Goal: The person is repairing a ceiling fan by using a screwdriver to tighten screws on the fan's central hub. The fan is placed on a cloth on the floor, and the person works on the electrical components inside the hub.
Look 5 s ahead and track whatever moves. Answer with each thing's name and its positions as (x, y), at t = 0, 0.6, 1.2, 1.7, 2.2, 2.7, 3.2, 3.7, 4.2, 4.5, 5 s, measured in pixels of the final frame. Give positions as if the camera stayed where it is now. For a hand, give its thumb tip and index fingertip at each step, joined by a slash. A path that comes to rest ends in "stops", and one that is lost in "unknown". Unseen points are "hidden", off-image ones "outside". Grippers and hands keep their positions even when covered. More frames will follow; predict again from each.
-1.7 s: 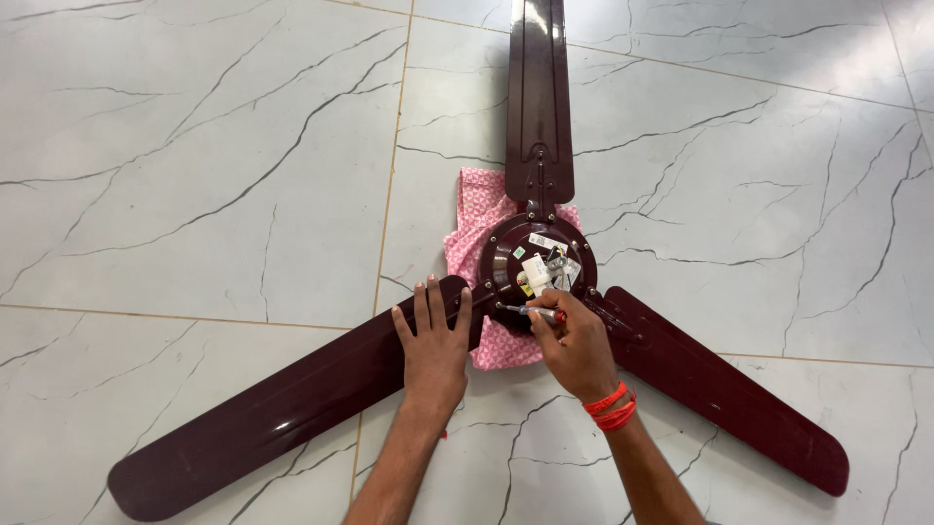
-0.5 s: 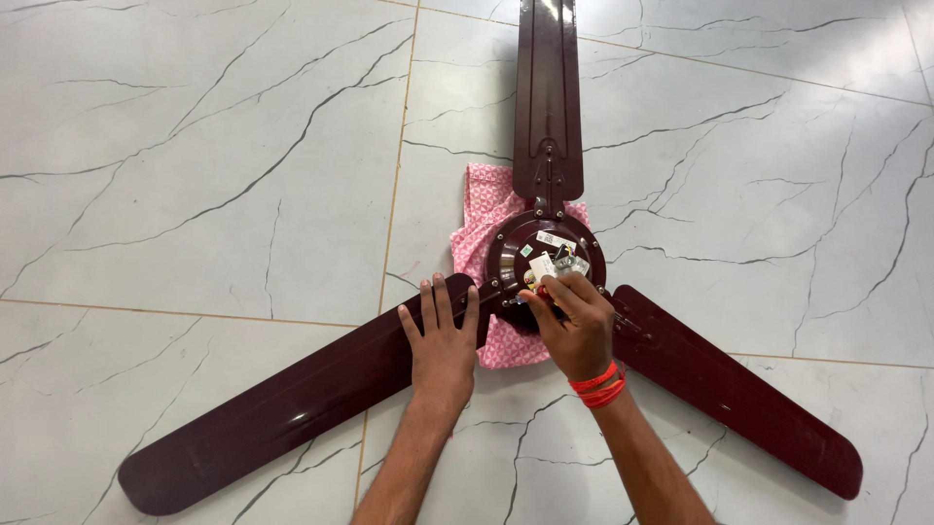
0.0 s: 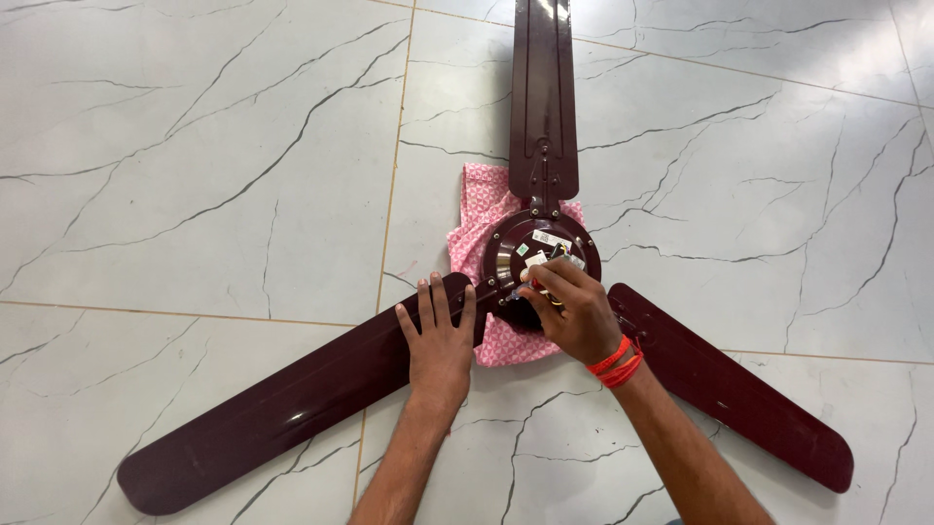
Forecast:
right hand: (521, 293)/(526, 275) (524, 278)/(531, 260) (496, 285)/(519, 281) (529, 284)/(535, 281) (537, 284)/(540, 295) (531, 287)/(543, 297) (524, 287)/(542, 293) (525, 310)/(543, 307) (526, 299)/(541, 302) (526, 301)/(540, 300) (540, 305)/(549, 306)

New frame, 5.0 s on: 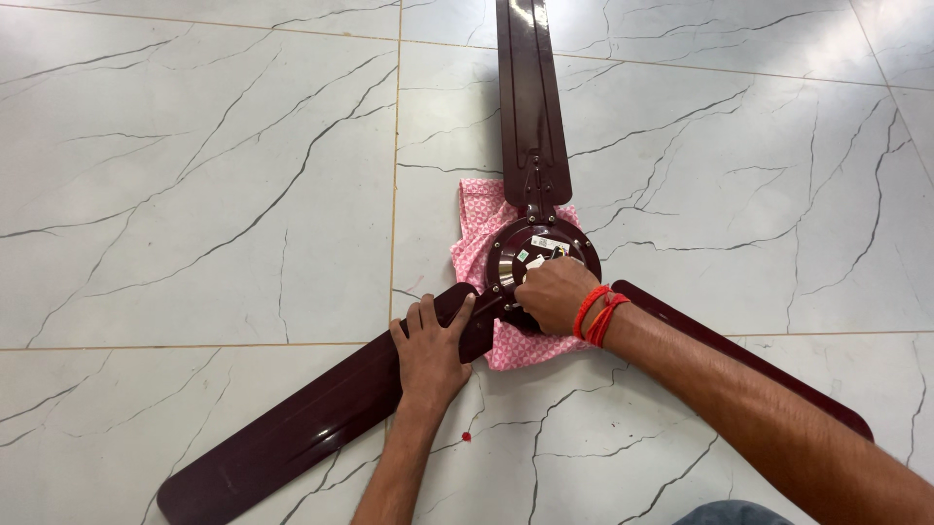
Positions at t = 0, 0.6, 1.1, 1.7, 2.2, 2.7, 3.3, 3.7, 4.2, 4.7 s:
left hand: (458, 365)/(469, 296) (459, 366)/(469, 296) (459, 367)/(470, 296) (483, 349)/(474, 289) (500, 322)/(510, 280) (491, 324)/(526, 296) (492, 341)/(484, 280) (485, 361)/(455, 285) (471, 366)/(455, 289) (470, 364)/(457, 288)
right hand: (541, 303)/(550, 304) (524, 310)/(539, 304) (528, 309)/(544, 310) (507, 305)/(514, 292) (507, 307)/(513, 291) (515, 306)/(509, 290) (518, 304)/(519, 290) (540, 312)/(529, 290) (525, 297)/(541, 294) (523, 308)/(531, 305)

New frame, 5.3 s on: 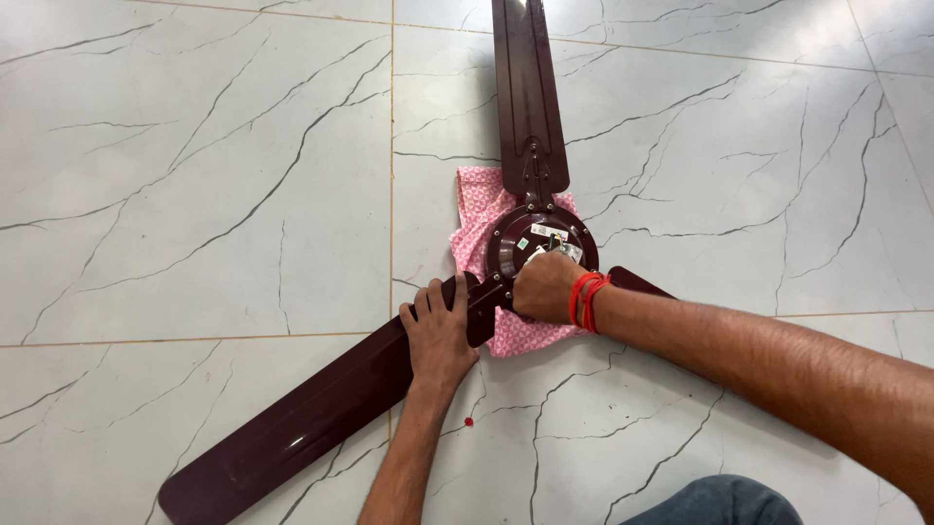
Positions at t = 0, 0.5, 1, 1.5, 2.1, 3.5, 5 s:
right hand: (532, 296)/(544, 297) (524, 296)/(542, 287) (550, 279)/(560, 285) (539, 286)/(552, 292) (538, 289)/(544, 289) (518, 287)/(533, 285) (541, 283)/(550, 286)

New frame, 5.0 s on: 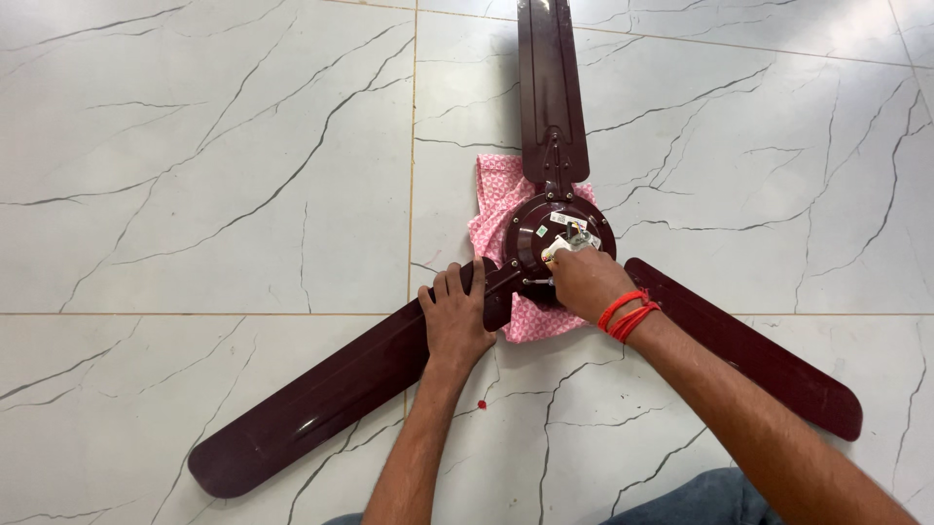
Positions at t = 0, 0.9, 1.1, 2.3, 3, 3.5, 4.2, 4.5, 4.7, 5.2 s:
small screwdriver with red cap: (540, 281) (537, 276) hidden hidden hidden hidden hidden (545, 266) (555, 269) (548, 277)
right hand: (557, 270)/(566, 274) (547, 276)/(570, 280) (555, 280)/(562, 279) (551, 284)/(564, 281) (538, 295)/(559, 294) (552, 265)/(556, 267) (533, 280)/(554, 280) (537, 264)/(553, 249) (545, 256)/(562, 245) (538, 279)/(545, 265)

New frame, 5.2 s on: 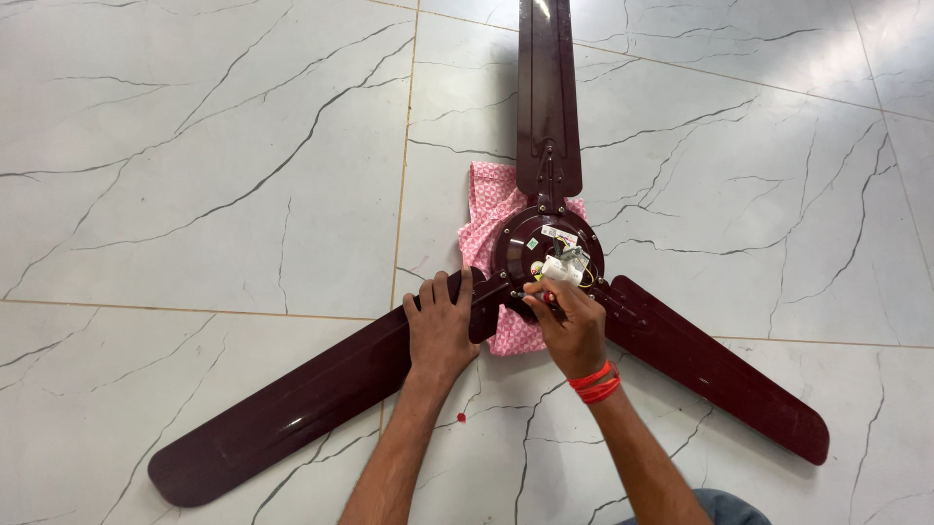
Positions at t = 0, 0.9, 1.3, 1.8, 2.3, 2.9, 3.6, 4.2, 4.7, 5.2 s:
left hand: (470, 344)/(463, 270) (530, 308)/(523, 296) unknown
right hand: (527, 298)/(535, 284) (540, 287)/(556, 273) (541, 289)/(554, 274) (550, 289)/(561, 274) (537, 289)/(554, 275) (540, 285)/(545, 270) (541, 288)/(548, 274) (543, 286)/(549, 272) (541, 284)/(548, 269) (542, 280)/(556, 266)

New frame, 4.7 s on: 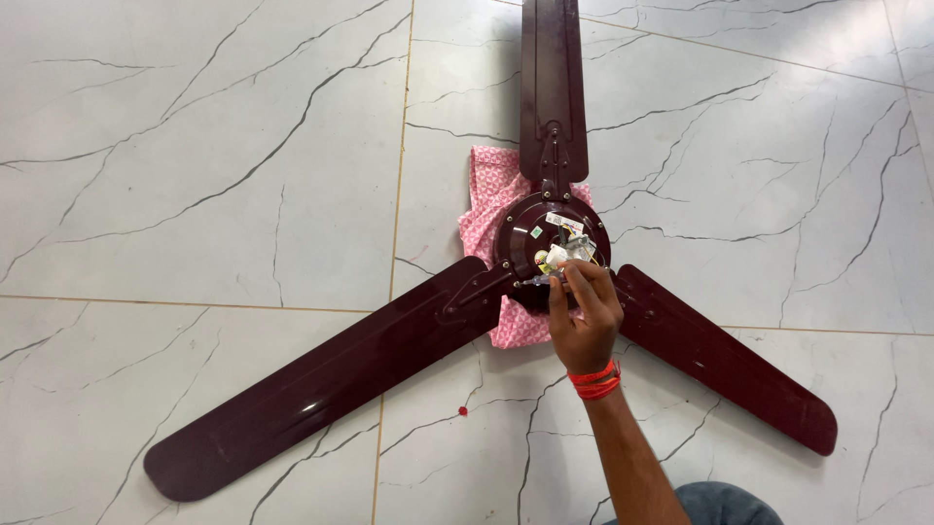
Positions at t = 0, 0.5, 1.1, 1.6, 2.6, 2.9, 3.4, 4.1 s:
small screwdriver with red cap: (546, 279) (546, 276) (541, 276) (543, 275) (533, 259) (532, 260) (529, 267) (524, 248)
right hand: (551, 276)/(559, 261) (552, 272)/(567, 257) (544, 272)/(560, 259) (542, 272)/(562, 254) (529, 259)/(543, 243) (535, 253)/(552, 240) (525, 262)/(535, 246) (519, 241)/(535, 229)

